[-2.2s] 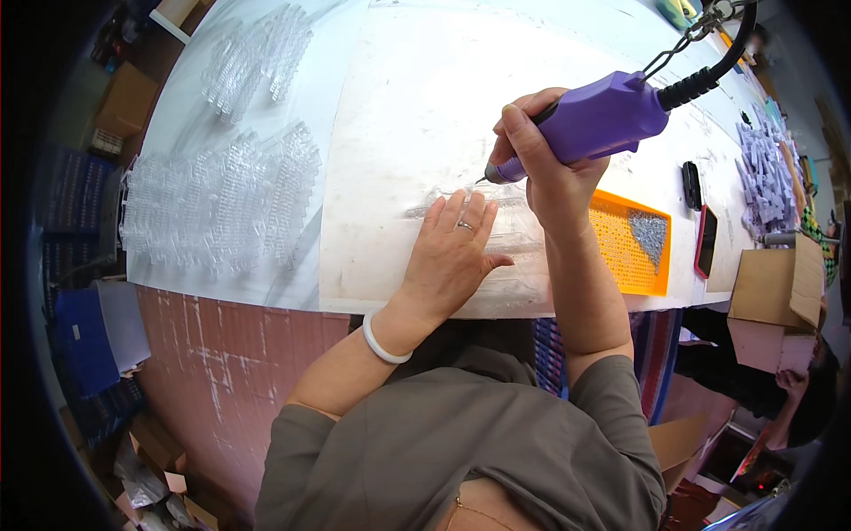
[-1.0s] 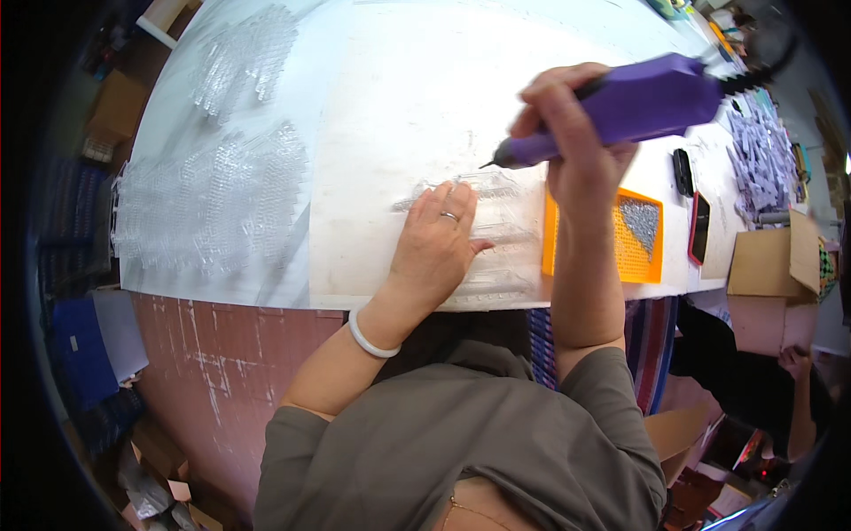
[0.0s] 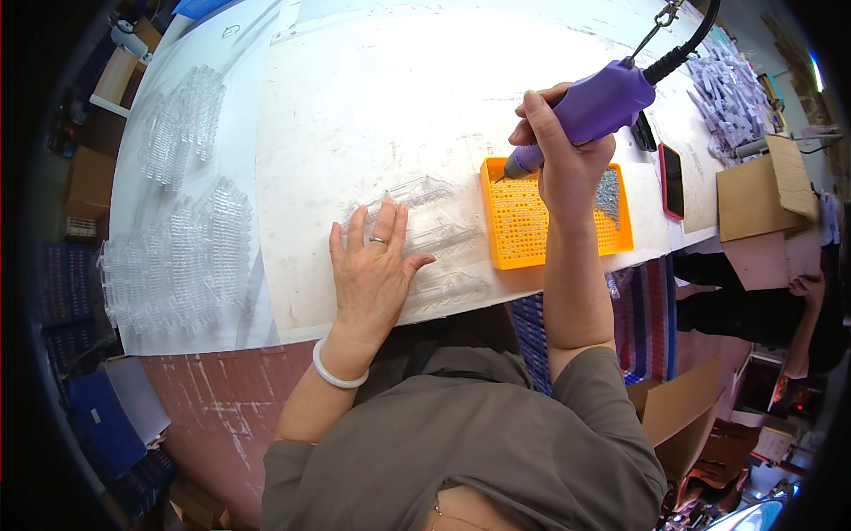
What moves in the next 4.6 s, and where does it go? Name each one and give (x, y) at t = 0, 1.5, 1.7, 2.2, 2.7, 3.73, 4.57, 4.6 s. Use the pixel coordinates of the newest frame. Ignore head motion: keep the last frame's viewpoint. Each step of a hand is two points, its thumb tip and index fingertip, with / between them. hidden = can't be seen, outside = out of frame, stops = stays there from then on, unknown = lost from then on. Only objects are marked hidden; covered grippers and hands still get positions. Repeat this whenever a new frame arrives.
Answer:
purple electric screwdriver: (585, 114) (382, 105) (353, 118) (349, 121) (346, 113) (608, 140) (589, 137) (589, 137)
clear plastic ridged piece: (400, 199) (400, 199) (400, 199) (400, 199) (397, 207) (384, 180) stops
left hand: (428, 259)/(400, 211) (438, 261)/(404, 212) (440, 260)/(405, 217) (442, 263)/(402, 208) (445, 260)/(408, 215) (463, 296)/(433, 240) unknown
right hand: (529, 102)/(535, 99) (309, 135)/(312, 131) (292, 149)/(298, 145) (291, 152)/(295, 147) (290, 162)/(291, 152) (556, 119)/(562, 116) (538, 119)/(544, 119) (537, 119)/(543, 119)

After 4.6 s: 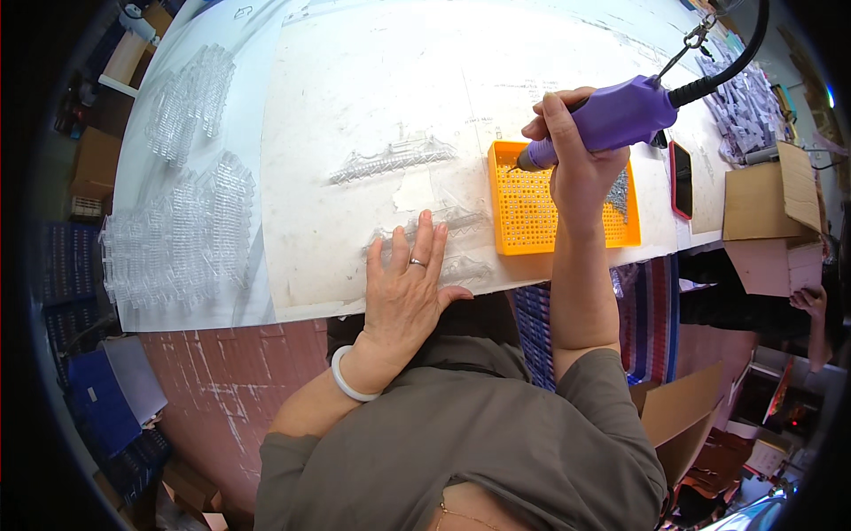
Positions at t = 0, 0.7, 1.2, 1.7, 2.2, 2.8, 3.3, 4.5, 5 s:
purple electric screwdriver: (601, 122) (598, 119) (599, 120) (622, 134) (560, 156) (544, 148) (610, 137) (594, 126) (595, 129)
right hand: (549, 101)/(555, 102) (548, 104)/(552, 99) (544, 105)/(548, 99) (578, 106)/(584, 99) (479, 152)/(489, 144) (460, 156)/(470, 146) (558, 113)/(559, 103) (540, 108)/(546, 105) (539, 111)/(546, 108)

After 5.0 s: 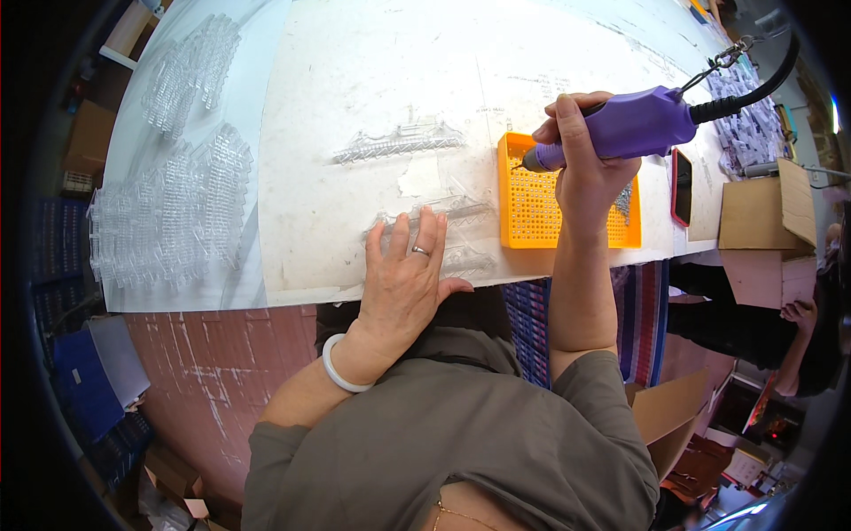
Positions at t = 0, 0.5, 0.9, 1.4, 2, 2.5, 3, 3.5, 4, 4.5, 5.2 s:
purple electric screwdriver: (616, 129) (618, 132) (569, 161) (531, 142) (526, 142) (529, 157) (542, 163) (561, 193) (556, 197) (558, 198) (549, 185)
right hand: (561, 105)/(568, 103) (568, 105)/(576, 101) (490, 143)/(508, 136) (445, 141)/(460, 128) (447, 135)/(457, 129) (452, 140)/(465, 135) (468, 141)/(485, 134) (495, 170)/(513, 146) (476, 177)/(501, 157) (495, 178)/(513, 154) (469, 160)/(496, 143)

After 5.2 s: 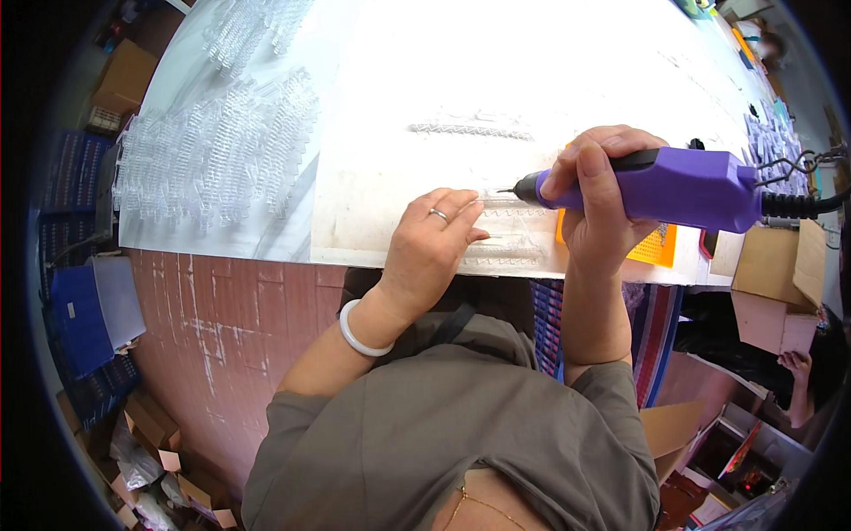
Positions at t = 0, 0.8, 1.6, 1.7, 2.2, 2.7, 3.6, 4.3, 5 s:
purple electric screwdriver: (648, 187) (615, 161) (595, 134) (594, 130) (653, 152) (694, 156) (679, 143) (685, 171) (627, 166)
left hand: (475, 231)/(480, 204) (487, 256)/(480, 208) unknown
right hand: (584, 151)/(610, 142) (534, 138)/(549, 134) (507, 124)/(520, 117) (504, 125)/(519, 117) (573, 130)/(582, 119) (661, 123)/(667, 122) (646, 114)/(648, 112) (656, 129)/(668, 130) (556, 147)/(581, 133)

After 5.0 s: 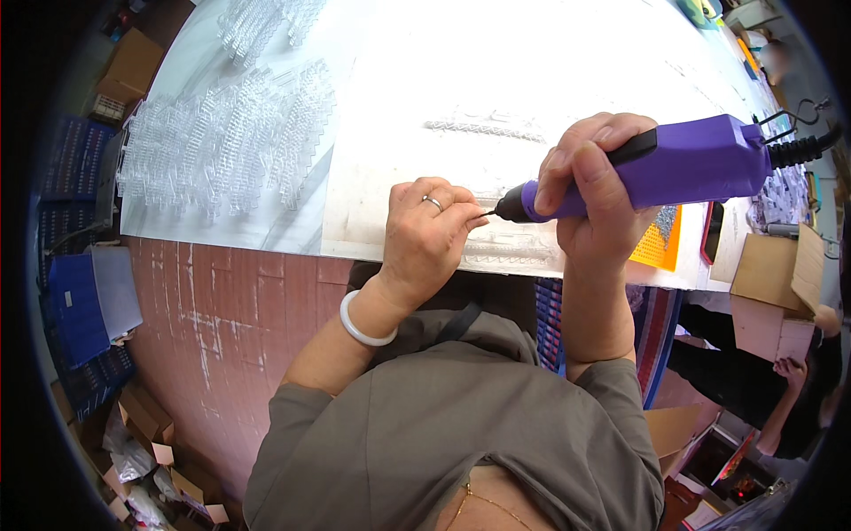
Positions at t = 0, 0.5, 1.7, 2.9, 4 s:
purple electric screwdriver: (645, 170) (607, 148) (550, 133) (702, 186) (708, 222)
clear plastic ridged piece: (496, 254) (496, 254) (496, 254) (497, 223) (493, 221)
left hand: (479, 223)/(474, 210) (489, 251)/(481, 209) (491, 255)/(485, 208) (479, 245)/(501, 229) (481, 254)/(507, 225)
right hand: (580, 150)/(603, 138) (519, 130)/(542, 121) (453, 144)/(468, 143) (671, 154)/(676, 154) (684, 190)/(700, 188)

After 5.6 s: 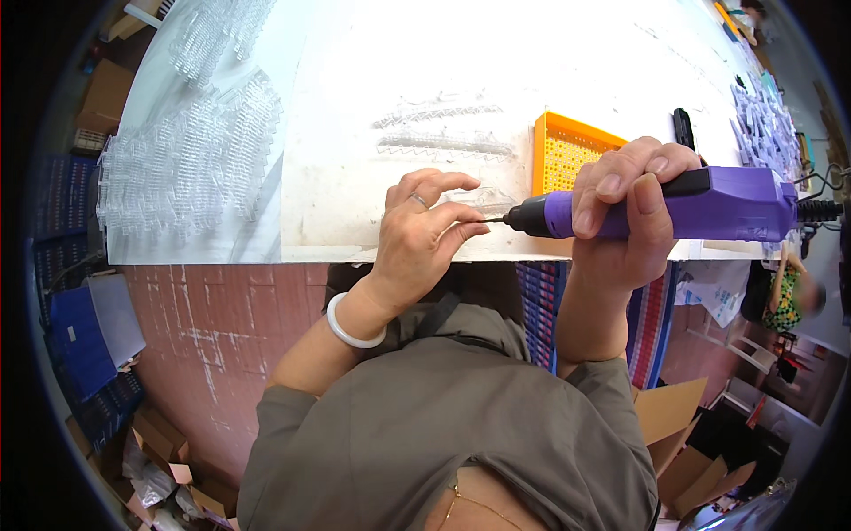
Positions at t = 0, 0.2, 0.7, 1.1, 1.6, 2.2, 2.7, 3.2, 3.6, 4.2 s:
purple electric screwdriver: (665, 206) (657, 211) (660, 213) (634, 183) (622, 158) (679, 165) (673, 164) (668, 160) (661, 156) (676, 222)
left hand: (477, 232)/(477, 213) (474, 233)/(469, 225) (482, 249)/(482, 212) (478, 252)/(481, 209) (476, 251)/(480, 210) (471, 248)/(480, 211) (456, 249)/(469, 215) (453, 250)/(470, 215) (454, 250)/(468, 214) (479, 229)/(479, 206)
right hand: (635, 183)/(660, 162) (623, 190)/(648, 171) (613, 178)/(645, 166) (570, 149)/(591, 140) (544, 133)/(565, 124) (622, 129)/(637, 117) (631, 132)/(637, 130) (622, 129)/(631, 126) (606, 129)/(614, 130) (657, 190)/(674, 177)

